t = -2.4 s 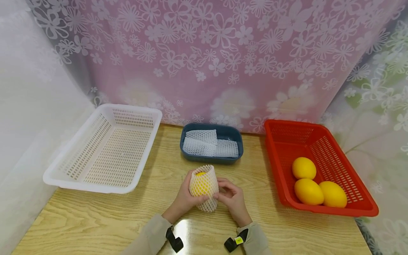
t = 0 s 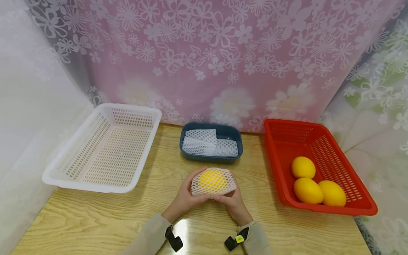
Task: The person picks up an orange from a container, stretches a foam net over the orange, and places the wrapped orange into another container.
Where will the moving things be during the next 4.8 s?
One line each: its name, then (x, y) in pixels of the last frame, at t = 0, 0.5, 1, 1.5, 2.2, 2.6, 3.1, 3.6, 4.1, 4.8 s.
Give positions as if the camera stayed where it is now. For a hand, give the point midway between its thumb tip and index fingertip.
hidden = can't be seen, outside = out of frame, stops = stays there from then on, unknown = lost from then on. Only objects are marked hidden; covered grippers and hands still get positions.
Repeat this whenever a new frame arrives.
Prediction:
orange: (212, 181) (212, 184) (212, 185) (210, 191) (185, 185) (146, 151) (132, 120) (138, 126) (139, 132) (133, 149)
white foam net: (214, 182) (213, 185) (213, 186) (214, 191) (189, 184) (152, 149) (136, 120) (141, 126) (141, 133) (130, 150)
left hand: (211, 181) (212, 183) (212, 179) (220, 189) (196, 184) (160, 150) (142, 121) (146, 128) (149, 133) (157, 116)
right hand: (221, 182) (221, 184) (222, 183) (217, 188) (214, 191) stops

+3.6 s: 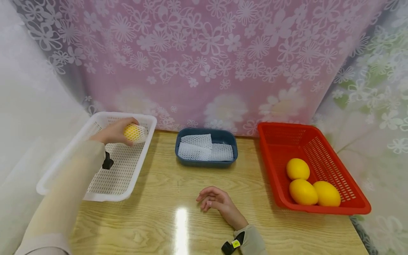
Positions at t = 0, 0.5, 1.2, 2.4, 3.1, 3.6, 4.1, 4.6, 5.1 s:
orange: (133, 132) (134, 139) (128, 156) stops
white foam net: (136, 133) (136, 140) (125, 157) stops
orange: (298, 170) (298, 170) (298, 170) (298, 170) (298, 170) (297, 169) (294, 168) (291, 167) (300, 150)
left hand: (142, 135) (145, 140) (152, 123) (219, 186) (219, 199) (218, 200) (219, 203) (220, 207) (220, 208)
right hand: (208, 196) (208, 196) (207, 198) (215, 194) (278, 158) (297, 161) (290, 161) (288, 163) (298, 145)

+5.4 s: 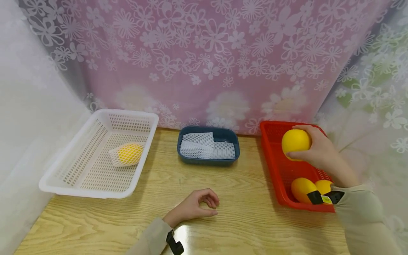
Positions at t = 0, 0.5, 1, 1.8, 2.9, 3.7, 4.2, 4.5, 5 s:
orange: (296, 145) (265, 160) (232, 182) (212, 196) (210, 200) (209, 198) (210, 200) stops
left hand: (222, 206) (221, 206) (220, 194) (219, 195) (221, 199) (220, 196) (221, 198) stops
right hand: (293, 141) (261, 158) (234, 178) (215, 187) (222, 193) (226, 169) (214, 147) (208, 146) (205, 151)

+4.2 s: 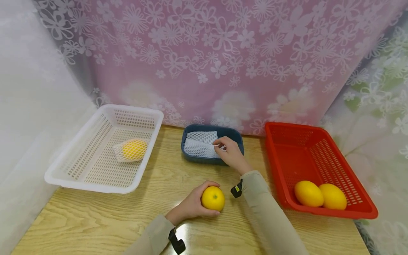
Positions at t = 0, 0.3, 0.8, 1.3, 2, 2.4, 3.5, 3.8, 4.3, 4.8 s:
white foam net: (200, 148) (200, 148) (199, 147) (202, 144) (216, 135) (217, 145) (226, 204) (226, 205) (224, 211) (220, 207)
left hand: (224, 198) (223, 199) (224, 200) (224, 200) (224, 200) (220, 189) (224, 184) (223, 184) (224, 186) (222, 188)
right hand: (218, 146) (212, 145) (208, 150) (215, 146) (228, 142) (229, 150) (224, 185) (225, 184) (227, 187) (225, 184)

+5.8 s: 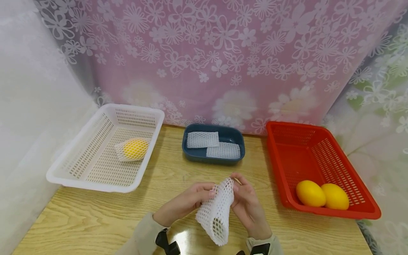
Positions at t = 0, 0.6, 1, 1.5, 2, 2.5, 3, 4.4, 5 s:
white foam net: (216, 212) (218, 204) (217, 205) (216, 195) (215, 198) (213, 200) (213, 200) (216, 202) (212, 199)
left hand: (224, 195) (213, 183) (220, 188) (218, 182) (214, 183) (209, 187) (209, 188) (222, 197) (219, 197)
right hand: (236, 181) (227, 190) (231, 190) (234, 180) (232, 183) (227, 187) (227, 188) (228, 191) (224, 189)

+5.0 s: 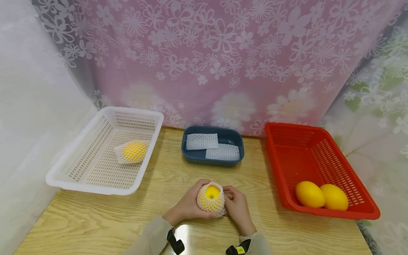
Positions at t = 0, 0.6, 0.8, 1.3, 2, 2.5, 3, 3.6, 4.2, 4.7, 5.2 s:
orange: (211, 198) (207, 193) (207, 192) (205, 189) (204, 191) (206, 191) (213, 185) (210, 187) (208, 185) (182, 173) (123, 142)
white foam net: (212, 200) (207, 196) (208, 195) (206, 194) (204, 194) (206, 194) (213, 187) (211, 189) (212, 185) (187, 173) (128, 142)
left hand: (219, 198) (215, 192) (215, 191) (213, 187) (207, 180) (208, 178) (213, 184) (216, 184) (218, 184) (190, 175) (134, 142)

